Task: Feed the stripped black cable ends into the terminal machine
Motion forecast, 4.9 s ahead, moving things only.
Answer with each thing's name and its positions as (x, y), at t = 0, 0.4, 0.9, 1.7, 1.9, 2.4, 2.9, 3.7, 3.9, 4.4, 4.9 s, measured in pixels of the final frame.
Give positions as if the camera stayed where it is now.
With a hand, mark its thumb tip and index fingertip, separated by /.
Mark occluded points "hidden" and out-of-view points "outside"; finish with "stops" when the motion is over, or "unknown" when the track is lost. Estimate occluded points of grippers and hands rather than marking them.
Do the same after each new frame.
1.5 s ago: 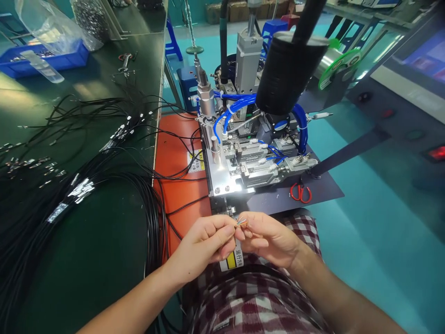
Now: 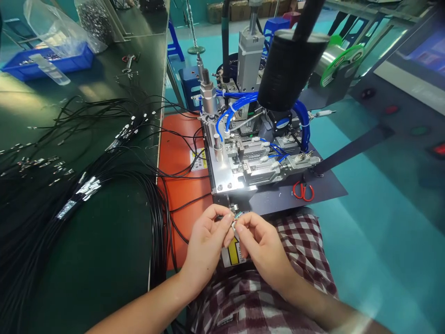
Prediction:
black cable with stripped end: (234, 222) (236, 223) (237, 220) (237, 219) (238, 220) (238, 221) (238, 222) (239, 222) (239, 222) (242, 226) (240, 222)
left hand: (234, 213)/(233, 219) (239, 219)/(236, 224) (240, 219)/(235, 228) (241, 219)/(235, 227) (243, 220)/(236, 228) (243, 222)/(237, 227) (242, 222)/(238, 228) (243, 223)/(237, 228) (244, 224)/(238, 228) (244, 234)/(246, 235) (240, 223)/(236, 229)
right hand: (237, 223)/(240, 234) (232, 224)/(238, 238) (243, 215)/(244, 222) (239, 218)/(242, 225) (238, 219)/(242, 226) (239, 223)/(242, 226) (241, 224)/(243, 227) (248, 223)/(248, 224) (246, 224)/(246, 229) (250, 226)/(250, 235) (247, 216)/(247, 222)

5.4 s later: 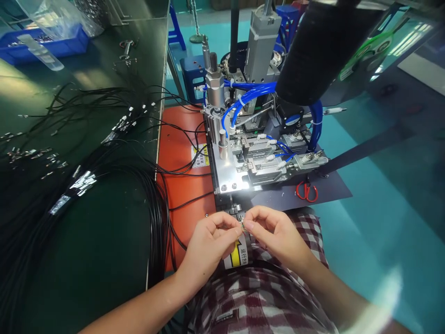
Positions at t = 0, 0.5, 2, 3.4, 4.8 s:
left hand: (246, 227)/(239, 234) (244, 223)/(239, 229) (250, 237)/(242, 239) (242, 220)/(234, 229) (246, 222)/(238, 226)
right hand: (243, 221)/(246, 229) (247, 221)/(248, 230) (247, 230)/(253, 233) (241, 220)/(242, 226) (239, 219)/(246, 228)

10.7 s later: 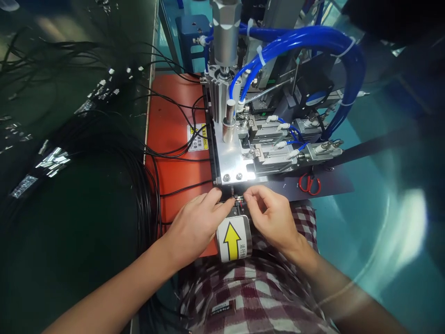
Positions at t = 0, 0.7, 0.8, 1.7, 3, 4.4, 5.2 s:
black cable with stripped end: (236, 199) (237, 199) (236, 199) (237, 199) (237, 199) (238, 200) (204, 208)
left hand: (222, 209)/(233, 201) (222, 208)/(233, 201) (222, 207)/(233, 200) (224, 208)/(233, 201) (223, 215)/(236, 202) (226, 213)/(237, 201) (196, 243)/(194, 213)
right hand: (250, 196)/(247, 201) (243, 205)/(243, 212) (241, 207)/(243, 214) (246, 197)/(248, 203) (246, 191)/(247, 205) (246, 190)/(246, 202) (243, 198)/(246, 206)

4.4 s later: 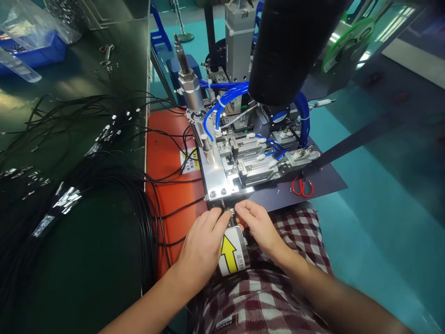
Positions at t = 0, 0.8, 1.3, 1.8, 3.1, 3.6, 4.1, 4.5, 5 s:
black cable with stripped end: (232, 212) (202, 222) (187, 215) stops
black cable with stripped end: hidden hidden hidden (168, 242) (229, 252) (228, 243) (231, 227) stops
left hand: (221, 227)/(231, 214) (196, 260)/(192, 230) (196, 256)/(189, 227) (159, 229)/(180, 219) (204, 267)/(218, 247) (229, 248)/(236, 239) (232, 230)/(241, 224) (231, 232)/(239, 222) (235, 234)/(239, 226)
right hand: (235, 203)/(238, 214) (232, 211)/(239, 217) (266, 209)/(260, 215) (281, 224)/(278, 227) (246, 253)/(243, 233) (239, 237)/(240, 236) (247, 219)/(247, 227) (243, 221)/(243, 230) (234, 230)/(236, 239)

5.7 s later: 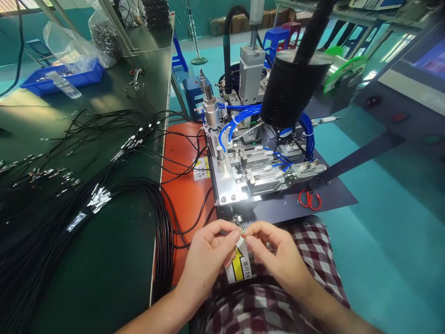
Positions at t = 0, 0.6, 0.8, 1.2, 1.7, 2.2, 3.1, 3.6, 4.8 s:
black cable with stripped end: (241, 235) (244, 233) (243, 234) (243, 234) (244, 234) (242, 233) (240, 233) (242, 231) (238, 219)
left hand: (243, 230)/(240, 237) (245, 232)/(242, 236) (246, 233)/(243, 238) (244, 234)/(241, 238) (246, 232)/(245, 236) (244, 232)/(240, 238) (245, 231)/(240, 238) (244, 234)/(241, 233) (226, 228)/(238, 220)
right hand: (245, 237)/(245, 245) (249, 235)/(250, 237) (247, 238)/(248, 240) (245, 236)/(247, 238) (251, 236)/(250, 243) (249, 235)/(249, 244) (246, 233)/(244, 237) (244, 229)/(251, 239) (245, 215)/(248, 222)

